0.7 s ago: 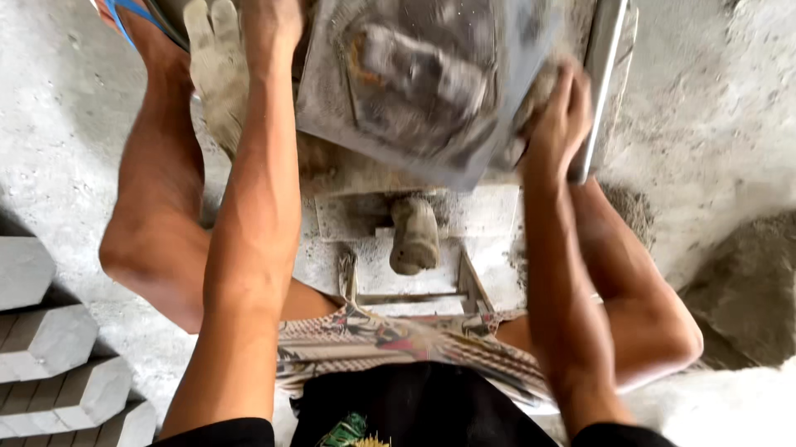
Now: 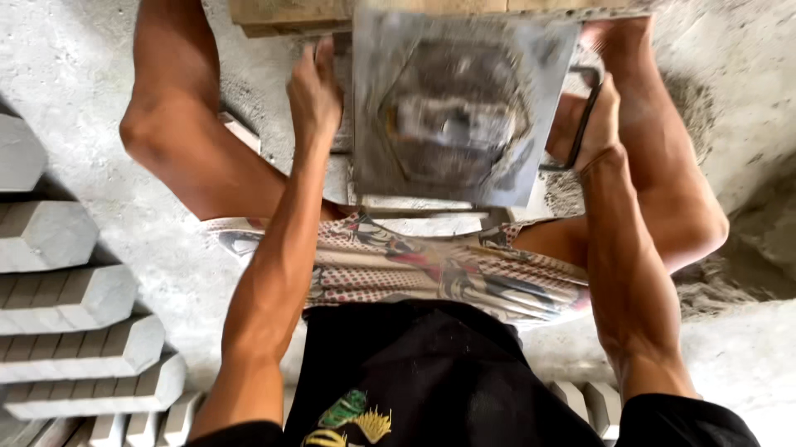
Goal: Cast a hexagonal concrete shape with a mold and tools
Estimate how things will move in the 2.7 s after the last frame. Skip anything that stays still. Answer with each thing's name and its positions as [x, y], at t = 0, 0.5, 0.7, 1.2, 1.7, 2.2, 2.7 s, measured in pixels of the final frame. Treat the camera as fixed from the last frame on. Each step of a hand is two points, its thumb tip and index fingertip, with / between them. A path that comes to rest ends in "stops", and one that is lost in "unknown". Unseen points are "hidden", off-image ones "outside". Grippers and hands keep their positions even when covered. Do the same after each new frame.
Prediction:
square metal mold with side handles: [454, 109] [437, 118] [427, 121] [428, 87] stops
dark hexagonal press lid with handle: [454, 114] [435, 148] [433, 185] [451, 129] [451, 127] outside outside
hexagonal concrete block: hidden [442, 68] [443, 114] stops
left hand: [324, 43]/[332, 73] [334, 60]/[343, 89] [342, 77]/[346, 95] [452, 154]/[449, 83] [452, 147]/[452, 92] outside outside
right hand: [568, 82]/[520, 89] [550, 78]/[514, 96] [517, 99]/[499, 109] [465, 154]/[471, 116] [465, 136]/[474, 130] outside outside

